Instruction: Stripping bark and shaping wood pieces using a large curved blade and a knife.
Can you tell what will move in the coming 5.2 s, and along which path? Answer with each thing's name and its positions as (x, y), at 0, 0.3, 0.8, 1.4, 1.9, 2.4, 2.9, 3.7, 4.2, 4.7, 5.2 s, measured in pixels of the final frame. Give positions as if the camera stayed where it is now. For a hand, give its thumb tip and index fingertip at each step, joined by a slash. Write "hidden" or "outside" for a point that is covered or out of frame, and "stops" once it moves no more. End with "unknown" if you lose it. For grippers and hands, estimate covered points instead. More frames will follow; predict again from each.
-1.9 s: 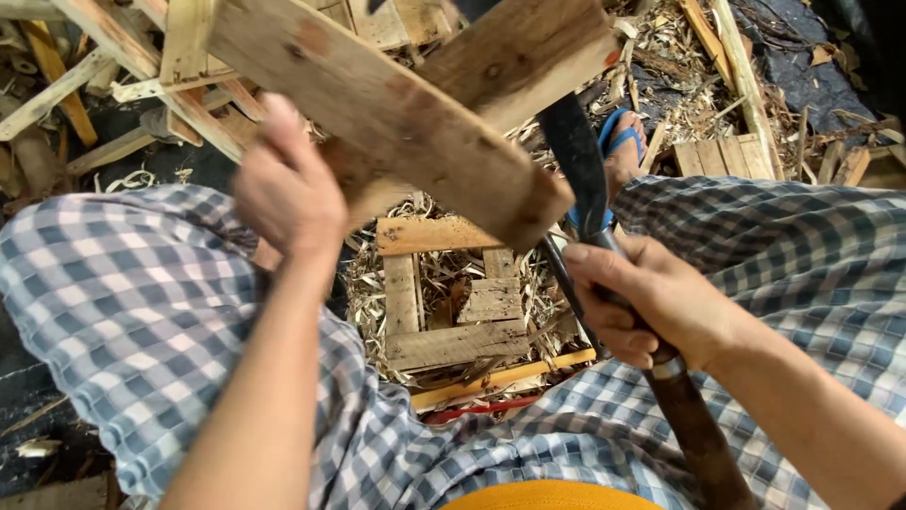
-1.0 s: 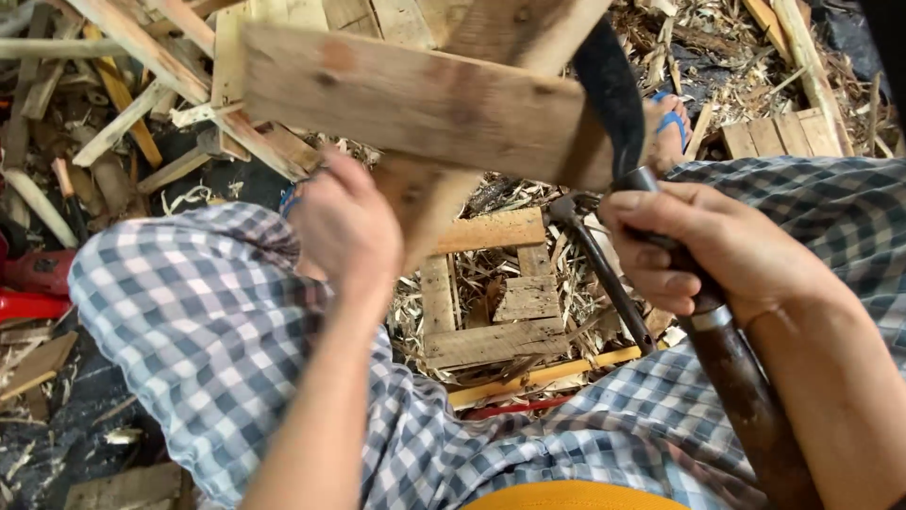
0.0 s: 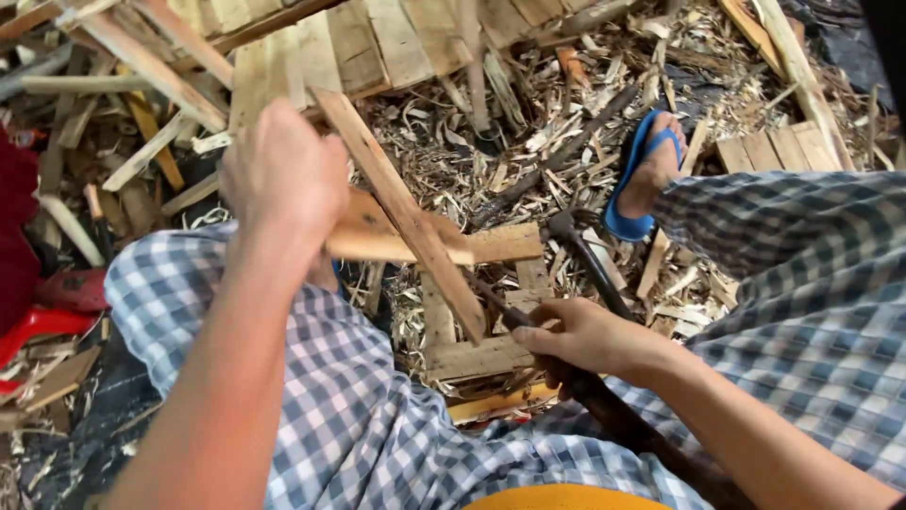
cross-joined wooden planks: (403, 220) (430, 202) (424, 221) (411, 160) (415, 113) (394, 109) (417, 91) (563, 185) (557, 174) (514, 170) (505, 166)
long-handled curved blade: (521, 323) (503, 292) (497, 310) (489, 273) (490, 298) (582, 245) (644, 218) (725, 143) (695, 152) (669, 105) (657, 103)
left hand: (317, 148)/(308, 150) (391, 60)/(397, 60) (385, 128)/(355, 98) (402, 86)/(376, 56) (364, 76)/(346, 58) (294, 175)/(315, 159) (380, 200)/(386, 190) (448, 243)/(472, 251) (458, 257)/(480, 257) (443, 259)/(467, 262) (422, 246)/(441, 249)
right hand: (516, 329)/(522, 341) (502, 314)/(507, 315) (499, 335)/(506, 345) (479, 312)/(503, 319) (485, 322)/(506, 322) (568, 260)/(576, 277) (634, 221)/(634, 242) (713, 57)/(669, 78) (700, 46)/(670, 49) (644, 39)/(632, 45) (628, 63)/(629, 57)

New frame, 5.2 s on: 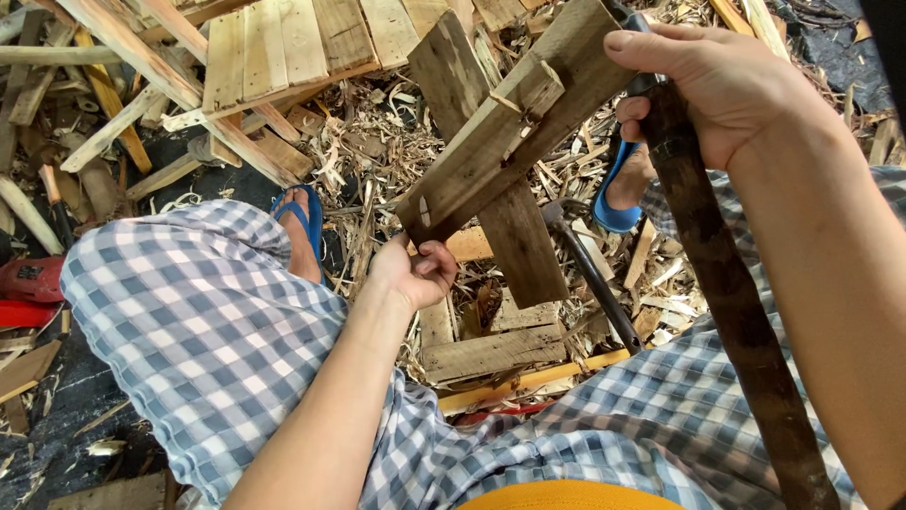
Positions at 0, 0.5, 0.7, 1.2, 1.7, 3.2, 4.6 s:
cross-joined wooden planks: (495, 149) (484, 144) (485, 150) (462, 155) (435, 169) (409, 202) (431, 197)
long-handled curved blade: (648, 82) (648, 98) (644, 103) (587, 57) (496, 84) (440, 156) (485, 128)
left hand: (411, 233)/(430, 235) (385, 219)/(420, 219) (391, 223)/(422, 225) (411, 226)/(428, 230) (422, 209)/(437, 224) (377, 203)/(386, 192) (412, 275)/(425, 267)
right hand: (621, 40)/(621, 35) (623, 58)/(624, 69) (615, 58)/(606, 73) (563, 83)/(557, 64) (473, 128)/(475, 102) (418, 180)/(433, 156) (458, 149)/(467, 146)

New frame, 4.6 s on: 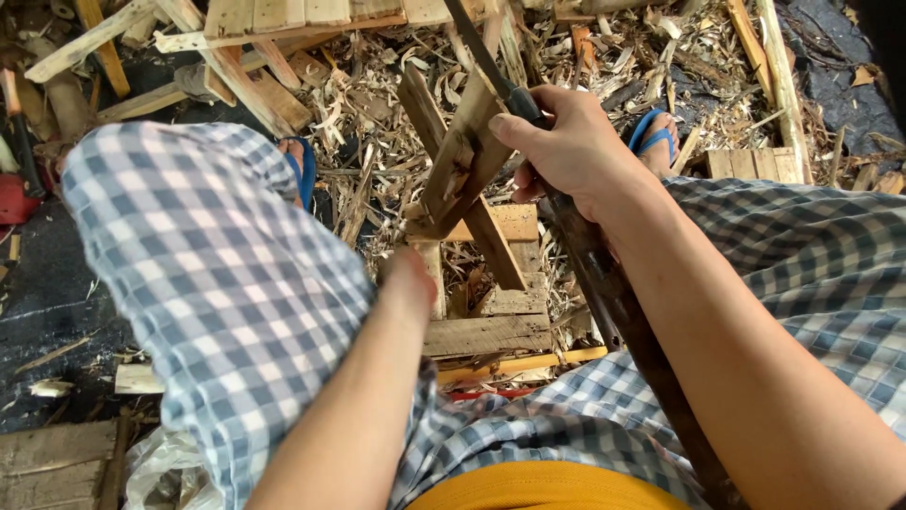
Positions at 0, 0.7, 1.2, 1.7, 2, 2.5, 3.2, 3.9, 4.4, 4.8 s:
cross-joined wooden planks: (457, 170) (449, 156) (431, 173) (429, 168) (425, 168) (426, 169) (429, 162) (419, 166) (419, 166) (435, 197)
long-handled curved blade: (525, 108) (509, 113) (470, 119) (470, 125) (462, 129) (467, 130) (474, 135) (455, 156) (451, 162) (465, 159)
left hand: (413, 252)/(427, 245) (436, 180)/(462, 207) (474, 236)/(487, 242) (415, 202)/(415, 193) (416, 201)/(414, 192) (418, 197)/(418, 195) (438, 167)/(427, 161) (413, 167)/(416, 156) (411, 168)/(423, 160) (450, 186)/(454, 176)
right hand: (495, 124)/(502, 124) (478, 135)/(482, 129) (446, 145)/(454, 133) (447, 144)/(461, 130) (442, 148)/(459, 133) (447, 149)/(462, 135) (448, 150)/(468, 140) (432, 172)/(456, 155) (426, 177)/(453, 157) (425, 164)/(456, 154)

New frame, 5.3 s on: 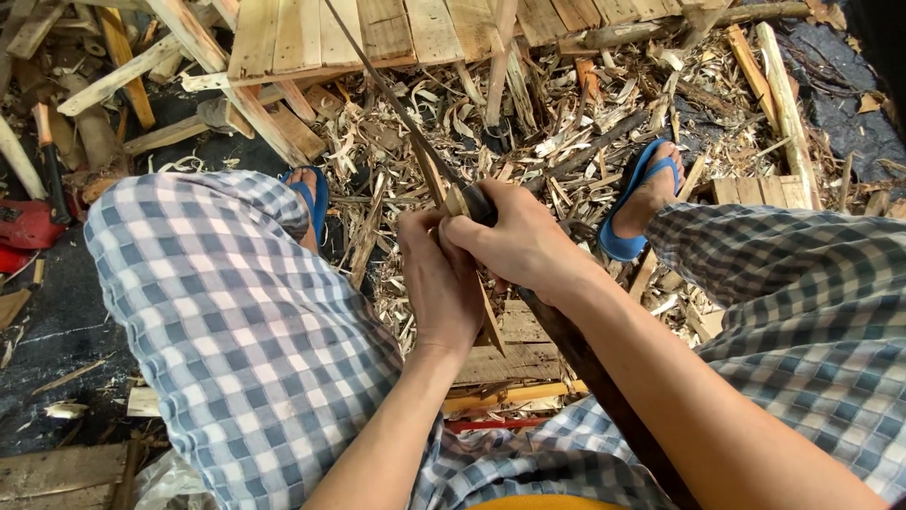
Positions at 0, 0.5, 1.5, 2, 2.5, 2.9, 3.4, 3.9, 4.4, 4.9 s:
cross-joined wooden planks: (453, 220) (448, 231) (473, 244) (474, 237) (467, 228) (437, 209) (446, 216) (475, 229) (481, 228) (481, 219)
long-handled curved blade: (478, 204) (465, 209) (498, 228) (502, 212) (499, 176) (579, 213) (549, 260) (547, 201) (549, 204) (555, 200)
left hand: (455, 222)/(454, 219) (462, 249)/(451, 250) (466, 239)/(465, 242) (463, 227)/(464, 233) (450, 196)/(457, 212) (400, 160)/(434, 198) (416, 177)/(433, 202) (449, 195)/(462, 225) (457, 208)/(461, 236) (479, 227)/(469, 226)
right hand: (454, 221)/(458, 217) (448, 228)/(455, 217) (469, 258)/(468, 247) (471, 244)/(473, 234) (468, 190)/(480, 203) (547, 216)/(534, 247) (520, 262)/(531, 294) (495, 224)/(508, 225) (511, 223)/(517, 231) (516, 218)/(525, 226)

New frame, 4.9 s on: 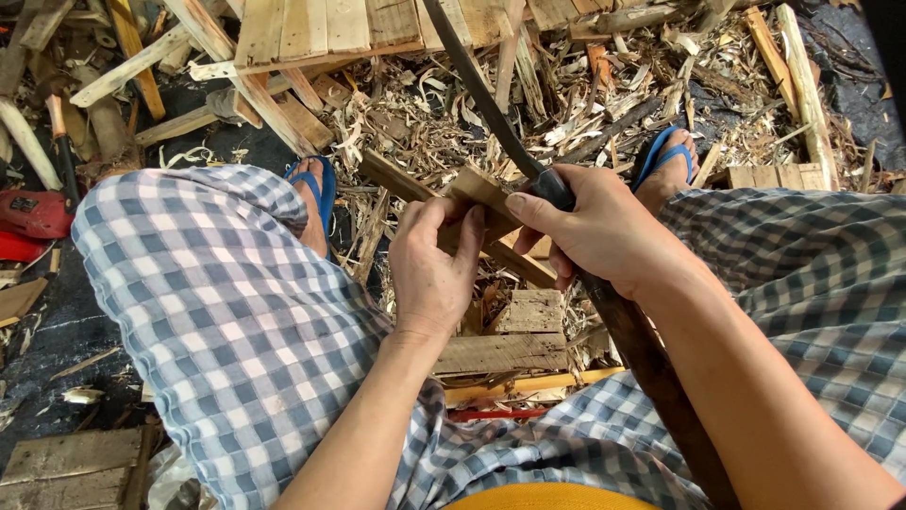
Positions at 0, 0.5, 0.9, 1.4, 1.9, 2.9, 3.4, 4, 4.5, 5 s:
cross-joined wooden planks: (478, 210) (476, 211) (481, 206) (482, 190) (472, 227) (498, 227) (504, 207) (507, 181) (472, 201) (425, 216)
long-handled curved blade: (552, 188) (550, 191) (535, 198) (570, 191) (579, 177) (564, 183) (590, 173) (632, 241) (620, 262) (571, 294)
left hand: (478, 218)/(468, 217) (492, 223)/(458, 205) (482, 224)/(464, 210) (471, 200)/(477, 191) (467, 213)/(480, 200) (516, 256)/(501, 200) (494, 225)/(504, 213) (512, 170)/(507, 189) (453, 131)/(472, 140) (375, 144)/(349, 140)
right hand: (513, 207)/(523, 216) (515, 204)/(522, 209) (509, 207)/(511, 218) (538, 199)/(546, 223) (536, 197)/(541, 193) (525, 198)/(539, 215) (558, 185)/(552, 193) (613, 242)/(595, 254) (607, 280)/(597, 281) (561, 326)/(562, 280)

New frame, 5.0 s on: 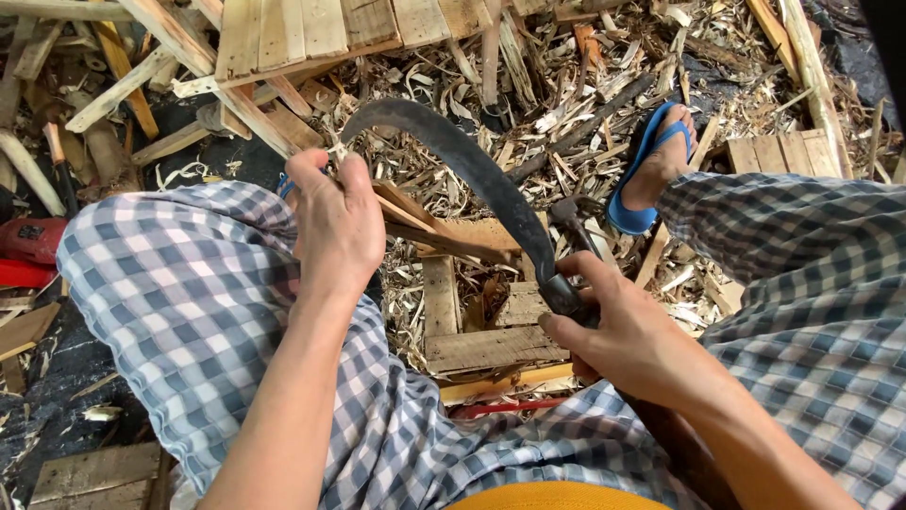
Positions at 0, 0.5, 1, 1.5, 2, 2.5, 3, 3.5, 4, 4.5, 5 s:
cross-joined wooden planks: (408, 224) (444, 226) (456, 228) (451, 222) (449, 215) (445, 215) (437, 211) (452, 205) (458, 216) (442, 193) (429, 222)
long-handled curved blade: (561, 295) (571, 319) (574, 332) (570, 327) (581, 315) (580, 304) (554, 307) (565, 313) (562, 319) (565, 319) (545, 310)
left hand: (348, 156)/(325, 153) (382, 158)/(379, 179) (393, 156)/(387, 175) (384, 154)/(394, 173) (382, 147)/(391, 163) (378, 140)/(387, 162) (375, 142)/(381, 163) (390, 113)/(400, 136) (402, 123)/(409, 149) (380, 101)/(385, 130) (369, 159)/(376, 181)
right hand: (551, 329)/(552, 280) (566, 352)/(564, 279) (566, 366)/(575, 334) (566, 358)/(577, 354) (569, 347)/(585, 346) (566, 342)/(581, 335) (545, 341)/(557, 343) (556, 342)/(575, 342) (554, 338)/(570, 338) (554, 349)/(575, 344) (508, 321)/(532, 323)

